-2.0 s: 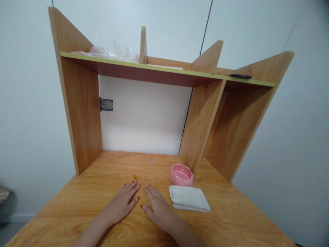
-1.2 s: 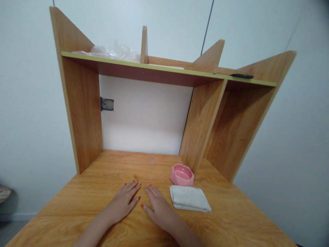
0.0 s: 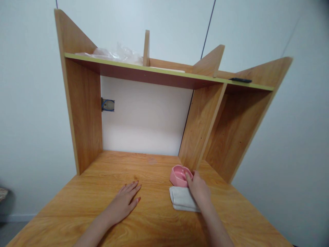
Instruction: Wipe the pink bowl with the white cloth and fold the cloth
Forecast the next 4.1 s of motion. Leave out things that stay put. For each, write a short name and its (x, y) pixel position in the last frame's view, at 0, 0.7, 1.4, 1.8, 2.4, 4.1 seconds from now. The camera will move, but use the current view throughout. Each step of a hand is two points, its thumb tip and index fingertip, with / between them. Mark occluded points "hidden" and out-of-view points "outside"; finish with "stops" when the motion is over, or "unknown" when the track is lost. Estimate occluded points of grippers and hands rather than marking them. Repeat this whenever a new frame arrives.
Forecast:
pink bowl: (180, 176) (179, 175) (118, 178) stops
white cloth: (184, 199) (184, 199) (184, 199) (184, 199) (193, 197) (115, 199)
right hand: (187, 173)/(191, 174) (187, 175)/(185, 178) (127, 176)/(126, 182) (128, 174)/(128, 177) (175, 200)/(172, 194) (104, 209)/(103, 209)

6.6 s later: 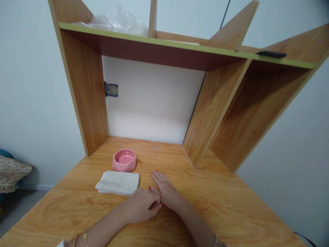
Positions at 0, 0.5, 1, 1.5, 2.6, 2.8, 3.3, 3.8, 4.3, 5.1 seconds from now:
pink bowl: (124, 161) (124, 161) (124, 161) (124, 161) (124, 161) (124, 161) (124, 161) (124, 160) (163, 155) (172, 161)

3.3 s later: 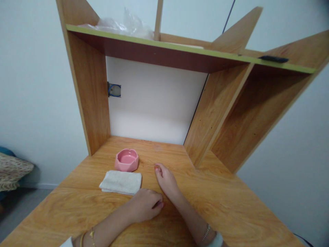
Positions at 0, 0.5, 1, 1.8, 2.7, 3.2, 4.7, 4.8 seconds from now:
pink bowl: (126, 161) (127, 160) (165, 155) (174, 162) (142, 157) (133, 150) (144, 162) (144, 162)
white cloth: (121, 183) (121, 183) (121, 183) (121, 183) (121, 183) (133, 180) hidden (166, 193)
left hand: (161, 204)/(159, 210) (158, 204)/(157, 208) (161, 202)/(159, 209) (162, 203)/(158, 209) (138, 156)/(135, 156) (129, 152)/(123, 150) (143, 162)/(136, 158) (144, 164)/(136, 157)
right hand: (156, 168)/(153, 165) (134, 160)/(133, 165) (170, 153)/(169, 160) (181, 161)/(180, 169) (160, 154)/(159, 151) (143, 175)/(144, 175) unknown

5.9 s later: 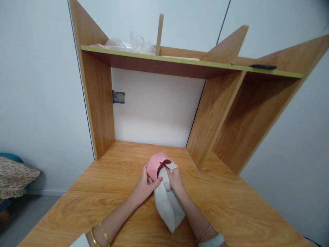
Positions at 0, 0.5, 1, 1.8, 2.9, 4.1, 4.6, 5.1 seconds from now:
left hand: (160, 178)/(152, 163) (158, 181)/(155, 170) (159, 178)/(153, 163) (159, 179)/(153, 163) (156, 178)/(152, 163) (156, 178)/(152, 165) (158, 179)/(152, 161) (155, 179)/(152, 161)

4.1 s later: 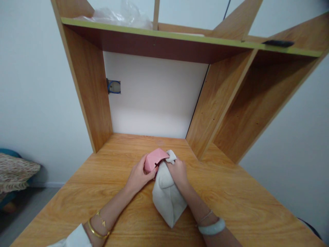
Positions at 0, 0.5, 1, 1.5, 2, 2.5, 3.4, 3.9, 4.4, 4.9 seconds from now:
left hand: (156, 169)/(152, 156) (158, 170)/(151, 152) (155, 170)/(152, 153) (155, 169)/(151, 151) (156, 169)/(150, 153) (157, 169)/(150, 152) (152, 167)/(151, 150) (154, 166)/(148, 149) (157, 169)/(149, 150) (156, 171)/(151, 153)
right hand: (166, 160)/(165, 156) (167, 158)/(164, 153) (167, 162)/(164, 154) (166, 161)/(166, 154) (166, 159)/(164, 154) (168, 158)/(164, 156) (167, 162)/(165, 153) (168, 159)/(168, 151) (169, 160)/(170, 148) (167, 162)/(169, 147)

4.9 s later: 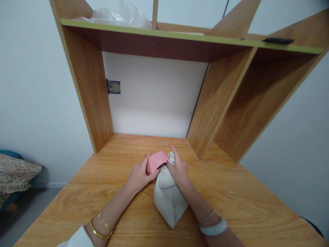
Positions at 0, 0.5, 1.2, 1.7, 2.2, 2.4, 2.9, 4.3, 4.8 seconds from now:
pink bowl: (157, 161) (156, 160) (151, 161) (146, 155) (149, 156) (155, 153) (185, 158) stops
white cloth: (169, 193) (168, 192) (169, 191) (157, 207) (158, 204) (158, 204) (158, 204) (153, 183) (148, 199)
left hand: (157, 170)/(152, 153) (154, 168)/(151, 151) (147, 158)/(146, 162) (137, 153)/(140, 161) (142, 154)/(144, 163) (143, 154)/(146, 159) (149, 163)/(152, 163) (124, 193)/(120, 200) (123, 225)/(119, 236)
right hand: (168, 161)/(170, 147) (168, 161)/(171, 147) (165, 156)/(168, 157) (157, 176)/(157, 177) (155, 156)/(155, 155) (165, 150)/(162, 148) (195, 156)/(193, 157) (170, 165)/(168, 164) (164, 184)/(167, 187)

